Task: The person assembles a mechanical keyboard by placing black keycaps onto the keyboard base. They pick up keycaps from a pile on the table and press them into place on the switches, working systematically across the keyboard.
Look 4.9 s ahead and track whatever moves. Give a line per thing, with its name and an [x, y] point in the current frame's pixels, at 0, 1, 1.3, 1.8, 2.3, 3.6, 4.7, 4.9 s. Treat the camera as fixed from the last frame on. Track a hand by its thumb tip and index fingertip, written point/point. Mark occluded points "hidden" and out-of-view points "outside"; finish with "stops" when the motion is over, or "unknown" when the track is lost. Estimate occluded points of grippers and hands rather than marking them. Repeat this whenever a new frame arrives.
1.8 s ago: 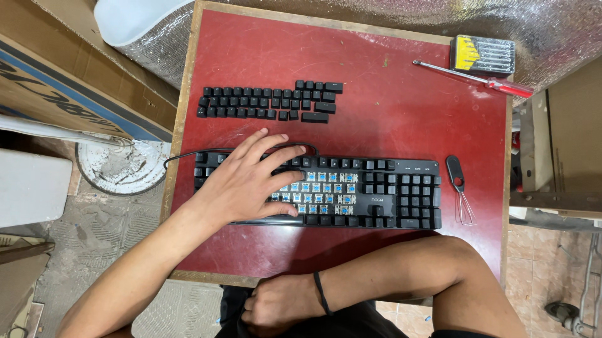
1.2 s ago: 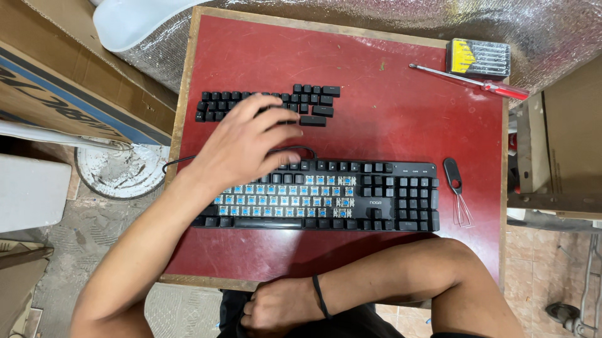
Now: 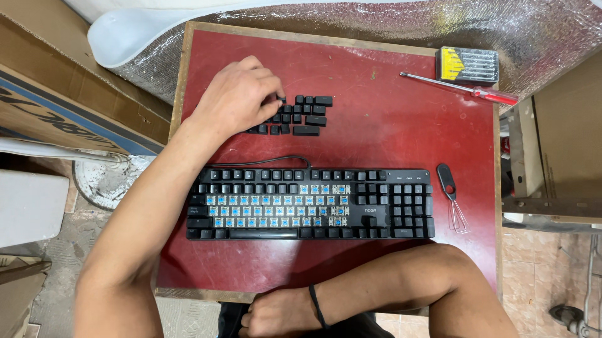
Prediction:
small black keycap: [282, 100] hidden hidden hidden hidden [304, 190] stops
left hand: [279, 106]/[276, 99] [304, 191]/[293, 194] [301, 201]/[293, 194] [301, 204]/[305, 189] [301, 207]/[302, 190] [287, 105]/[298, 97] [320, 190]/[313, 184] [321, 191]/[312, 191]
right hand: [255, 329]/[255, 333] outside/[257, 334] outside/[257, 333] outside/[256, 334] outside/[256, 334] [254, 335]/[256, 335] [253, 331]/[256, 332] [251, 336]/[256, 333]

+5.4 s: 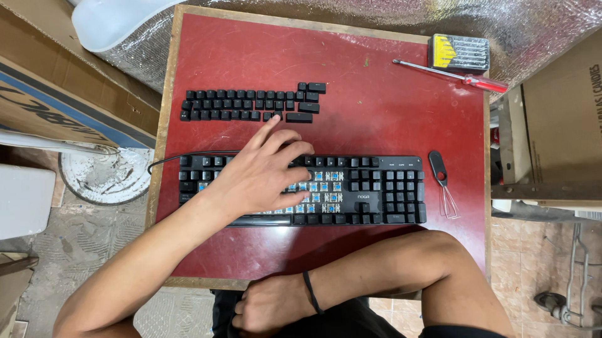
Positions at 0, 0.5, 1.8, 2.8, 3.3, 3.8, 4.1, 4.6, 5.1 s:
left hand: [309, 194]/[300, 179] [309, 211]/[306, 179] [305, 220]/[309, 173] [301, 196]/[302, 152] [283, 91]/[298, 83] [289, 84]/[292, 69] [295, 87]/[294, 74] [324, 187]/[317, 179] [323, 183]/[311, 183]
right hand: [240, 331]/[246, 320] [259, 328]/[272, 319] [261, 319]/[273, 314] [265, 319]/[275, 313] [265, 327]/[274, 319] [266, 325]/[272, 318] [265, 322]/[273, 317] stops

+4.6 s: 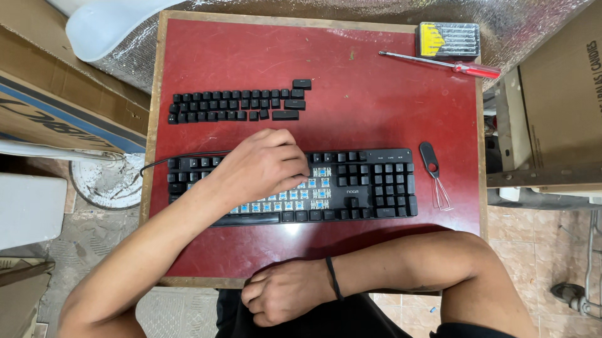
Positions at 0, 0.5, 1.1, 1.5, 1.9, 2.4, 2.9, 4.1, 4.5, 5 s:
wide black keycap: [302, 84] [302, 84] [302, 84] [302, 84] [302, 84] [298, 77] [297, 75] [324, 171] stops
left hand: [310, 181]/[303, 174] [309, 177]/[298, 178] [309, 210]/[309, 167] [308, 205]/[305, 174] [299, 130]/[301, 117] [285, 74]/[293, 72] [292, 78]/[296, 69] [325, 178]/[314, 175] [324, 199]/[324, 170] [325, 207]/[323, 173]

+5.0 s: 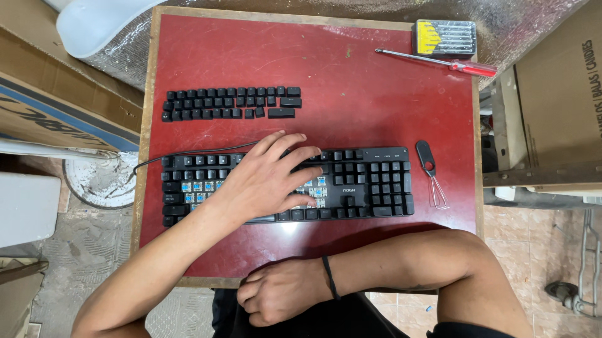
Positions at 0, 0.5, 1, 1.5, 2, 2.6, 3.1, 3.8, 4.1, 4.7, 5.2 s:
small black keycap: [170, 95] [165, 96] [160, 97] [156, 93] [165, 90] [143, 116] [188, 182] stops
left hand: [320, 206]/[318, 171] [221, 132]/[216, 112] [136, 84]/[165, 93] [139, 88]/[149, 84] [155, 86]/[165, 83] [140, 123]/[137, 116] [172, 195]/[178, 185] [172, 195]/[181, 184] [171, 204]/[177, 188] [189, 209]/[172, 187] [151, 142]/[156, 130]
right hand: [256, 315]/[266, 309] [252, 316]/[262, 311] [244, 322]/[254, 315] [245, 322]/[248, 316] [242, 322]/[246, 315] [243, 319]/[247, 314] [243, 319]/[249, 314] [244, 320]/[248, 315] [245, 319]/[248, 315] [244, 319]/[250, 314] [244, 320]/[254, 313]

